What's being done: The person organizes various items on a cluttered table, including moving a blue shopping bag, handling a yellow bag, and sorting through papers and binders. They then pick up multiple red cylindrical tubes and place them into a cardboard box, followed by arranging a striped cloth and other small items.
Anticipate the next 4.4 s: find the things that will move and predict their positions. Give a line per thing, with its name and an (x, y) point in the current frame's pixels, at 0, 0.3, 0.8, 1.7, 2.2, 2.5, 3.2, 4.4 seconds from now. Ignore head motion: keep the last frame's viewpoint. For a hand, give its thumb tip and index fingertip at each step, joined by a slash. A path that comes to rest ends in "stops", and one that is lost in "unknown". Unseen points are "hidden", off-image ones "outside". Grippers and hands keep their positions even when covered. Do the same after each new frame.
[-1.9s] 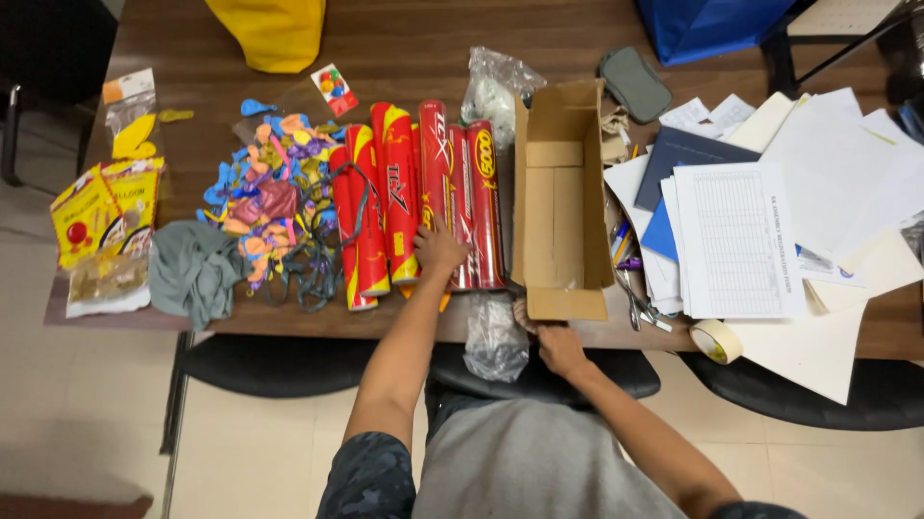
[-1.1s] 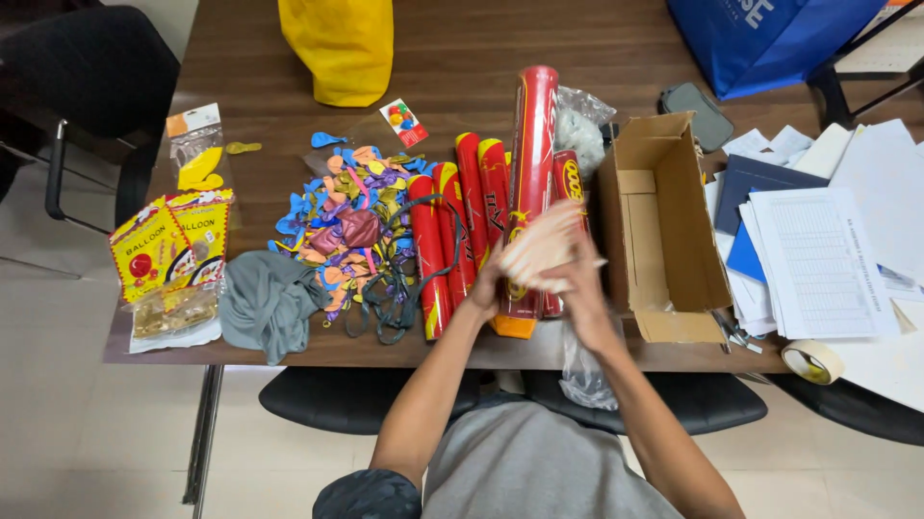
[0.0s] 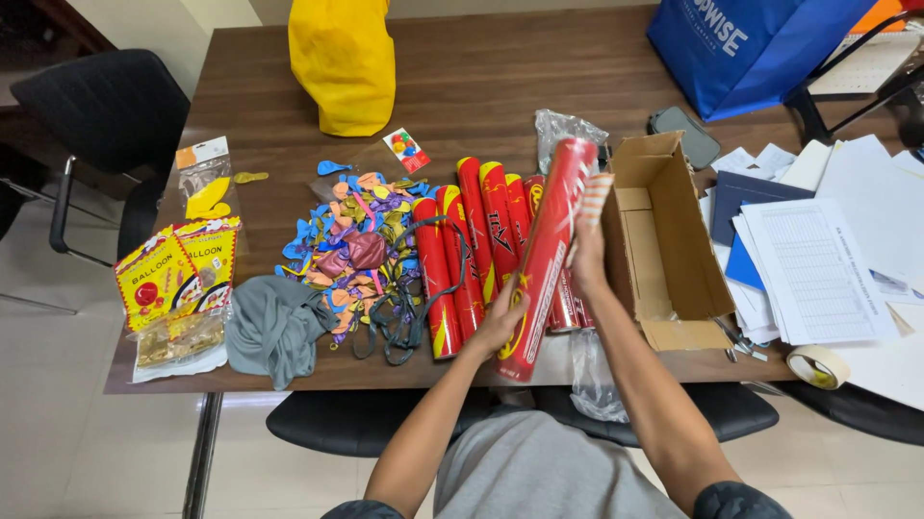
orange and white striped cloth: (592, 206) (512, 279) (625, 154) (531, 240) (537, 306) (529, 251) (547, 211) (731, 263)
dark red shuttlecock tube: (547, 259) (501, 201) (553, 285) (482, 194) (467, 236) (483, 224) (529, 263) (636, 166)
left hand: (531, 293)/(523, 268) (505, 251)/(498, 225) (520, 319)/(556, 319) (506, 252)/(497, 231) (521, 277)/(504, 239) (523, 265)/(505, 239) (509, 269)/(517, 243) (604, 226)/(595, 199)
right hand: (589, 210)/(578, 198) (515, 324)/(517, 283) (635, 177)/(618, 161) (527, 269)/(527, 240) (566, 246)/(532, 254) (535, 269)/(540, 264) (523, 258)/(539, 220) (714, 262)/(729, 271)

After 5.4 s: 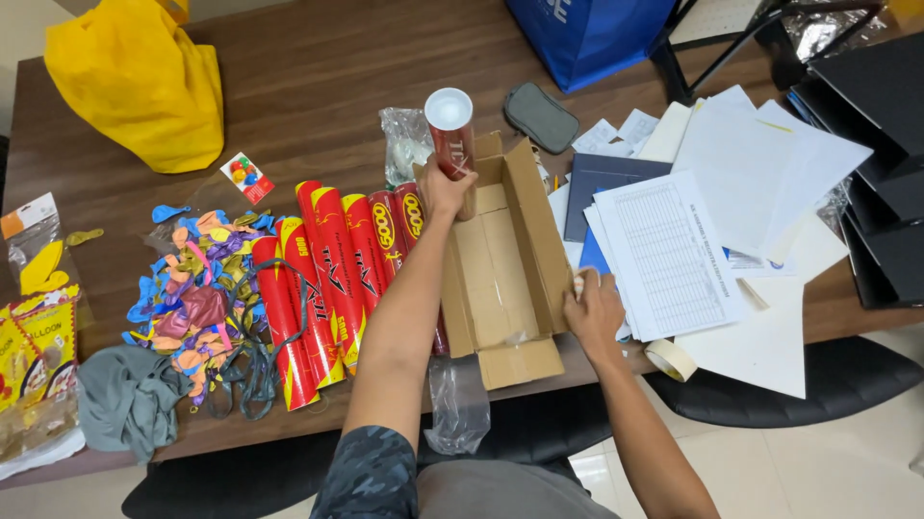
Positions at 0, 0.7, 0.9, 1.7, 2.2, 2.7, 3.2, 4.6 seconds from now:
orange and white striped cloth: (579, 285) (566, 247) (564, 233) (439, 251) (350, 318) (336, 323) (367, 224) (370, 348)
dark red shuttlecock tube: (453, 151) (441, 121) (443, 130) (451, 140) stops
red and yellow shuttlecock tube: (341, 271) (341, 271) (341, 271) (340, 271) (269, 318) (212, 361) (248, 412) (229, 369)
left hand: (475, 174)/(445, 154) (465, 164)/(423, 131) (469, 170)/(423, 132) (398, 288)/(358, 266) (344, 313)/(345, 295) (313, 333)/(311, 305) (326, 364)/(367, 357) (327, 333)/(318, 300)
right hand: (566, 288)/(579, 276) (559, 257)/(563, 237) (556, 249)/(558, 223) (447, 280)/(443, 246) (362, 355)/(360, 312) (331, 357)/(344, 314) (385, 227)/(400, 197) (365, 315)/(346, 313)

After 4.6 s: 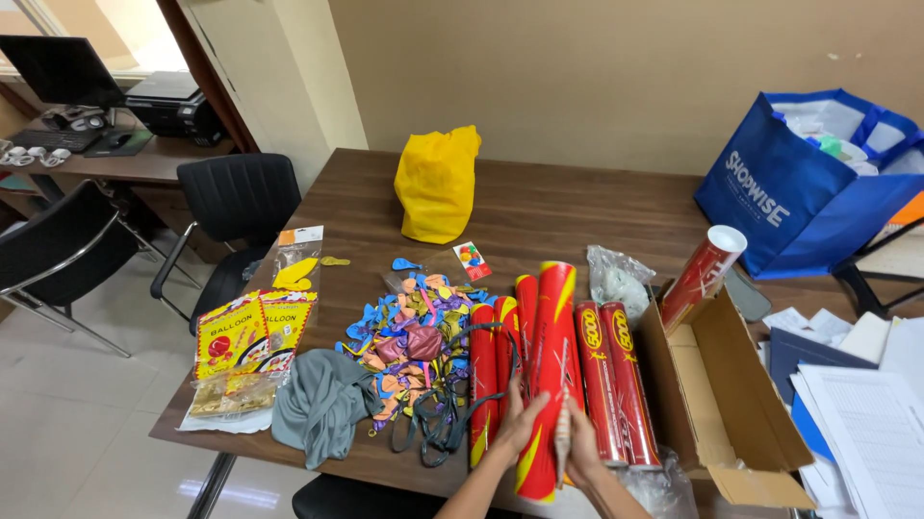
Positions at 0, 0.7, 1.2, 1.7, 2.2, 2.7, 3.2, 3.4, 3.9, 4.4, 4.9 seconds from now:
orange and white striped cloth: (563, 432) (649, 329) (634, 342) (608, 350) (552, 439) (617, 430) (761, 419) (756, 436) (783, 457) (784, 455) (793, 459)
red and yellow shuttlecock tube: (547, 381) (562, 431) (555, 422) (569, 399) (482, 334) (595, 345) (754, 304) (749, 300) (721, 288) (713, 279) (732, 278)
left hand: (549, 398)/(531, 371) (540, 446)/(542, 434) (537, 452)/(524, 415) (564, 425)/(552, 389) (517, 363)/(475, 349) (607, 398)/(579, 356) (758, 362)/(725, 316) (735, 349)/(714, 311) (719, 333)/(683, 303) (715, 335)/(678, 317) (695, 319)/(662, 290)
right hand: (571, 398)/(545, 393) (672, 333)/(651, 320) (634, 336)/(630, 339) (622, 346)/(617, 346) (578, 403)/(571, 392) (614, 416)/(621, 423) (754, 411)/(783, 406) (760, 411)/(778, 408) (778, 426)/(777, 416) (779, 427)/(779, 413) (784, 429)/(787, 414)

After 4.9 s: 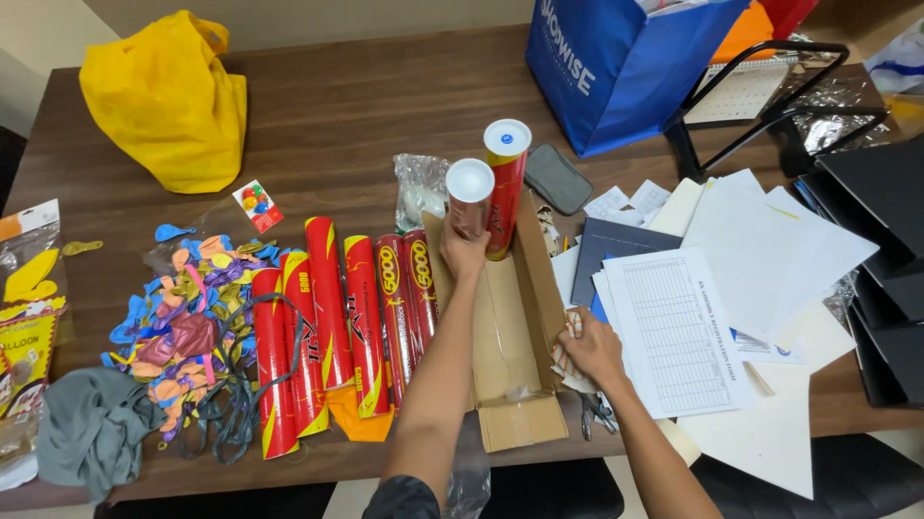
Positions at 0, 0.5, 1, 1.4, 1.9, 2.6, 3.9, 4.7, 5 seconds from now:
orange and white striped cloth: (572, 358) (573, 357) (567, 351) (474, 361) (395, 325) (326, 326) (285, 340) (408, 297) (393, 294)
dark red shuttlecock tube: (468, 206) (466, 188) stops
red and yellow shuttlecock tube: (329, 303) (329, 303) (329, 303) (339, 294) (302, 294) (303, 332) (259, 332) (371, 358) (318, 388)
left hand: (491, 232)/(455, 206) (490, 232)/(439, 200) (370, 301)/(352, 288) (371, 349)/(329, 327) (324, 374)/(329, 331) (309, 398)/(336, 366) (279, 378)/(297, 337) (330, 411)/(347, 400) (310, 430)/(317, 393)
right hand: (564, 332)/(572, 314) (567, 332)/(574, 313) (561, 327)/(577, 315) (488, 353)/(491, 329) (396, 328)/(394, 305) (326, 329)/(338, 284) (296, 358)/(294, 324) (406, 273)/(403, 271) (379, 280)/(387, 274)

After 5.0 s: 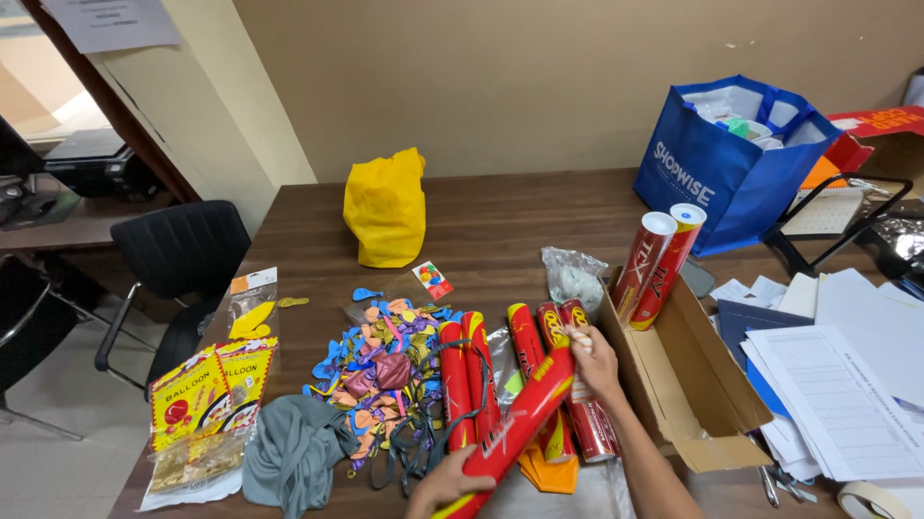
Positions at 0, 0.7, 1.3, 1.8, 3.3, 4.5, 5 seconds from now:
orange and white striped cloth: (580, 353) (517, 425) (539, 428) (550, 307) (732, 424) (715, 428) (700, 378)
red and yellow shuttlecock tube: (508, 437) (485, 385) (485, 365) (527, 411) (674, 311) (659, 295) (698, 291)
left hand: (492, 484)/(485, 453) (501, 407)/(487, 390) (523, 407)/(492, 384) (527, 441)/(521, 401) (679, 353)/(651, 311) (659, 338)/(619, 304) (664, 346)/(637, 313)
right hand: (570, 339)/(573, 336) (520, 431)/(516, 412) (541, 402)/(527, 404) (569, 318)/(556, 308) (724, 394)/(726, 386) (710, 401)/(713, 383) (702, 354)/(712, 348)

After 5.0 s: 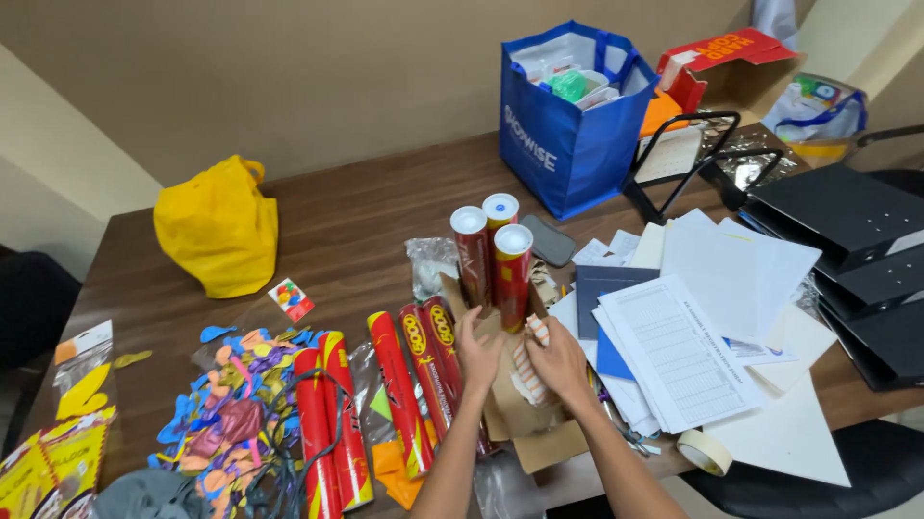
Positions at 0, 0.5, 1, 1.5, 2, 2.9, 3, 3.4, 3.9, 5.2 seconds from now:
orange and white striped cloth: (530, 363) (461, 416) (437, 439) (424, 419) (344, 430) (387, 331) (357, 379) (355, 407) (423, 325) (421, 312)
red and yellow shuttlecock tube: (345, 420) (345, 420) (356, 418) (349, 415) (294, 367) (367, 424) (348, 394) (320, 380) (363, 431) (363, 443)
left hand: (504, 334)/(476, 305) (417, 438)/(404, 423) (396, 454)/(363, 428) (389, 437)/(382, 417) (329, 401)/(341, 382) (373, 443)/(420, 443) (368, 417)/(392, 403) (339, 415)/(354, 388) (379, 470)/(415, 443) (385, 492)/(375, 426)
right hand: (529, 339)/(539, 330) (472, 392)/(474, 372) (433, 397)/(440, 401) (427, 392)/(420, 388) (348, 471)/(343, 425) (384, 351)/(388, 316) (360, 413)/(370, 372) (350, 460)/(354, 410) (418, 327)/(413, 301) (427, 317)/(427, 313)

